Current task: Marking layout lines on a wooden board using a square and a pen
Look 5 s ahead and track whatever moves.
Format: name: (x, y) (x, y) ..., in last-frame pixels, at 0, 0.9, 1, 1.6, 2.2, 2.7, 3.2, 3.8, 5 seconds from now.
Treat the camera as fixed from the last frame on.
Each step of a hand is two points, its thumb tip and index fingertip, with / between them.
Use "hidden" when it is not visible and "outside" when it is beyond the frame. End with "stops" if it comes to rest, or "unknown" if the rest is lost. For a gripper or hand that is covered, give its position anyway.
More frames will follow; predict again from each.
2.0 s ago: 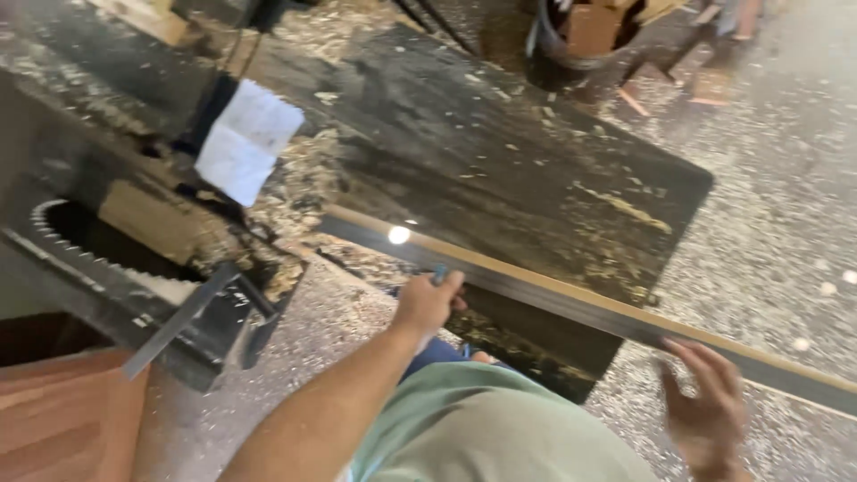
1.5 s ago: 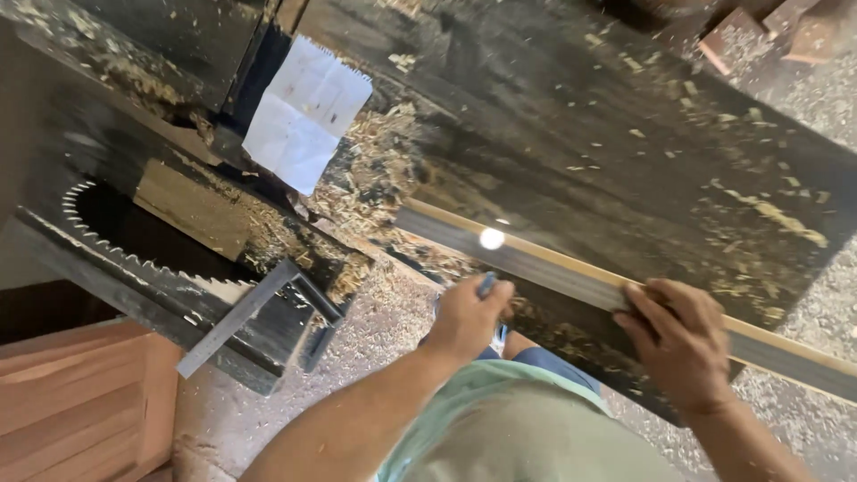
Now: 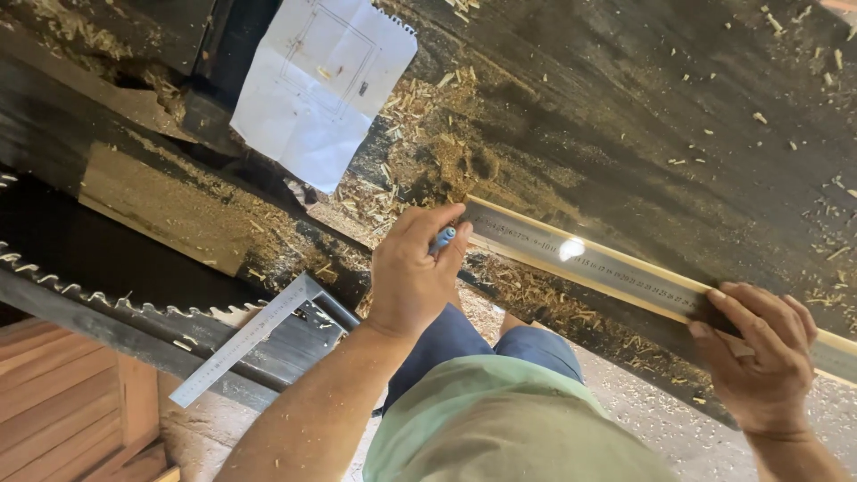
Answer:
long steel ruler: (820, 353) (814, 346) (814, 346) (803, 357) (766, 350) (755, 341) (757, 332) (758, 331) (761, 353)
blue and white pen: (443, 238) (454, 257) (453, 256) (461, 264) (456, 265) (452, 267) (442, 251) (449, 255) (456, 257)
left hand: (468, 230)/(460, 210) (468, 235)/(463, 217) (472, 234)/(463, 218) (468, 240)/(460, 221) (463, 242)/(452, 222) stops
right hand: (699, 322)/(715, 298) (693, 314)/(702, 300) (690, 318)/(702, 300) (695, 314)/(702, 298) (694, 309)/(704, 290) (690, 307)/(700, 290) (691, 305)/(699, 287) (684, 305)/(696, 289) (684, 307)/(692, 296)

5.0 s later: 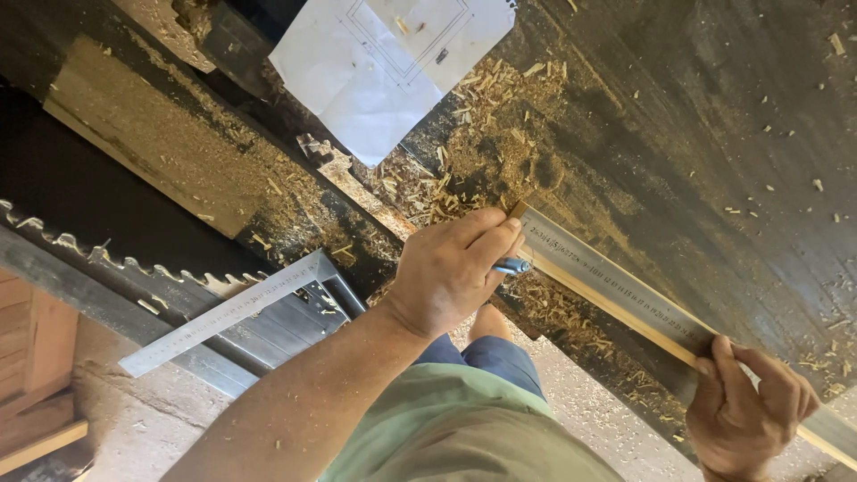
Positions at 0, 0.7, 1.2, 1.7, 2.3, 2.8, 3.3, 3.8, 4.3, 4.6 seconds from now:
long steel ruler: (817, 424) (813, 419) (818, 417) outside outside outside (804, 395) (835, 428) (856, 426) outside
left hand: (511, 246)/(516, 233) (514, 242)/(513, 233) (516, 243)/(514, 238) (522, 242)/(524, 236) (532, 240)/(524, 243) (508, 249)/(522, 245) (511, 250)/(523, 233) (507, 252)/(518, 241) (505, 262)/(532, 244) (524, 251)/(527, 241)
right hand: (705, 353)/(716, 344) (710, 352)/(718, 342) (710, 354)/(718, 342) (699, 379)/(725, 356) (783, 398)/(804, 384) (786, 400)/(812, 390) (782, 392)/(790, 382) (744, 391)/(741, 375) (682, 375)/(699, 353) (693, 377)/(702, 355)

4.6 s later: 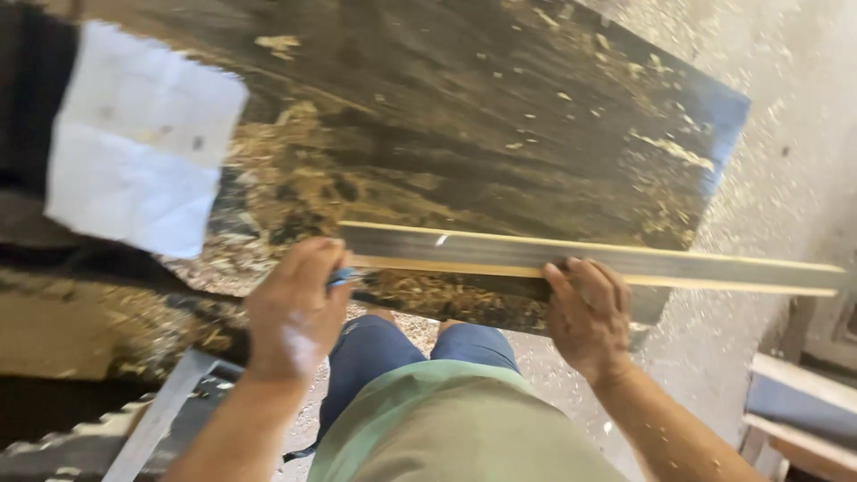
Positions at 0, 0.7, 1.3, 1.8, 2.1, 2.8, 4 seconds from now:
long steel ruler: (659, 266) (717, 266) stops
blue and white pen: (340, 277) (608, 258) (654, 237) stops
left hand: (348, 264)/(341, 255) (636, 264)/(627, 267) (678, 239)/(662, 247) stops
right hand: (556, 291)/(546, 271) (571, 298)/(566, 277) (572, 300)/(569, 290) stops

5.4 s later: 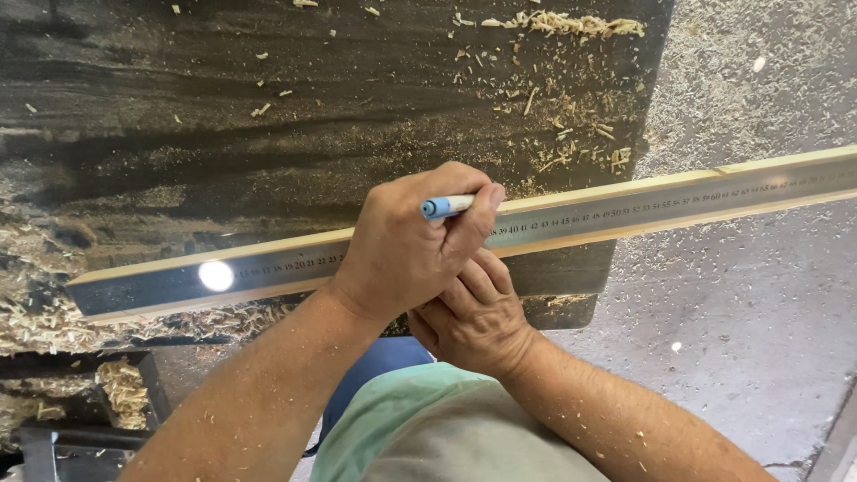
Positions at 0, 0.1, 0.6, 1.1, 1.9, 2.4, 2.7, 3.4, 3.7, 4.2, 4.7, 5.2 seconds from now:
blue and white pen: (458, 204) (459, 204) (461, 209) (455, 202) (457, 215) (466, 219) (467, 219) (467, 217) stops
left hand: (496, 193)/(486, 209) (496, 193)/(486, 210) (497, 199)/(483, 218) (492, 190)/(486, 207) (496, 209)/(491, 222) (500, 213)/(493, 223) (505, 210)/(497, 224) (505, 208)/(497, 223) stops

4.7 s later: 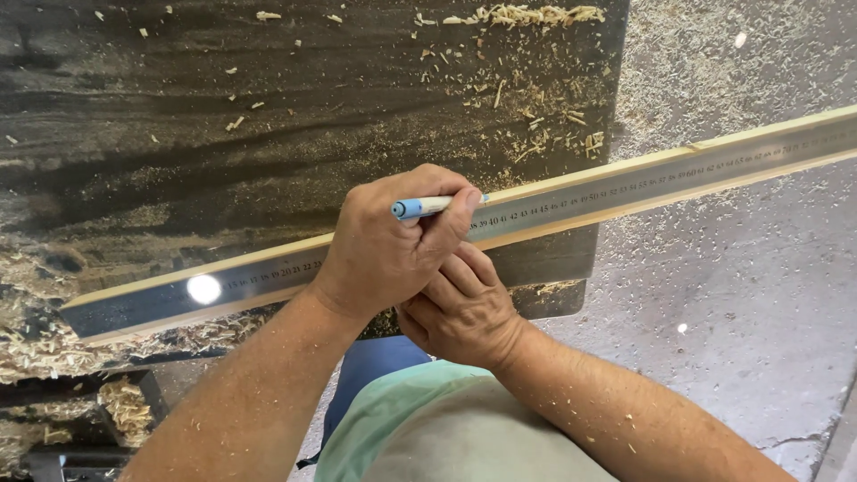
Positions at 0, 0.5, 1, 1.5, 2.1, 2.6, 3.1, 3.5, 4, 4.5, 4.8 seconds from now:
long steel ruler: (608, 191) (608, 191) (606, 191) (602, 194) (594, 194) (594, 194) (598, 180) (594, 181) (566, 161) (493, 222) (454, 238)
blue and white pen: (435, 205) (435, 206) (438, 207) (441, 205) (445, 206) (444, 201) (422, 211) (275, 276) (278, 289) (323, 384) (154, 473)
left hand: (470, 194)/(469, 203) (472, 194)/(470, 208) (473, 198)/(472, 207) (477, 195)/(477, 203) (480, 195)/(478, 203) (477, 187)/(476, 194) (459, 198)/(470, 173) (319, 289)/(308, 245) (339, 312)/(303, 267) (337, 387)/(333, 391) (173, 466)/outside
right hand: (402, 296)/(404, 289) (403, 296)/(402, 289) (403, 297)/(407, 291) (408, 299)/(407, 294) (414, 298)/(409, 289) (414, 297)/(408, 290) (402, 306)/(397, 295) (605, 219)/(609, 177) (627, 183)/(619, 158) (611, 256)/(609, 226) (641, 139)/(646, 108)

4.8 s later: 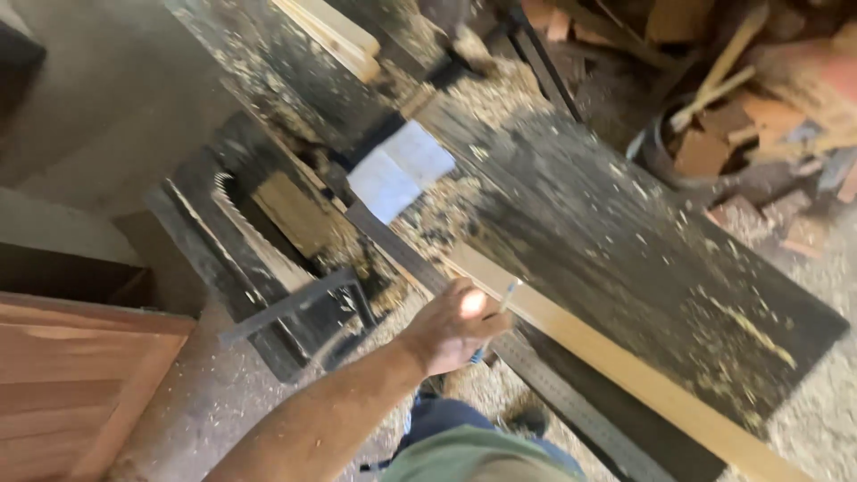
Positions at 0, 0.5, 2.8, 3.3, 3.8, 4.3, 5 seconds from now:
long steel ruler: (576, 408) (516, 193) (481, 180) stops
blue and white pen: (497, 319) (343, 319) (558, 447) (501, 444) (566, 396) (574, 391) (675, 378)
metal try square: (301, 301) (301, 301) hidden (590, 437) (629, 385) (625, 385) (601, 391)
left hand: (489, 325)/(500, 330) (354, 341)/(349, 314) unknown
right hand: (760, 477)/(775, 460) (553, 262)/(567, 251) (527, 434)/(533, 402) (654, 440)/(648, 421) (649, 388)/(693, 361) (648, 381)/(686, 361) (643, 389)/(693, 357)

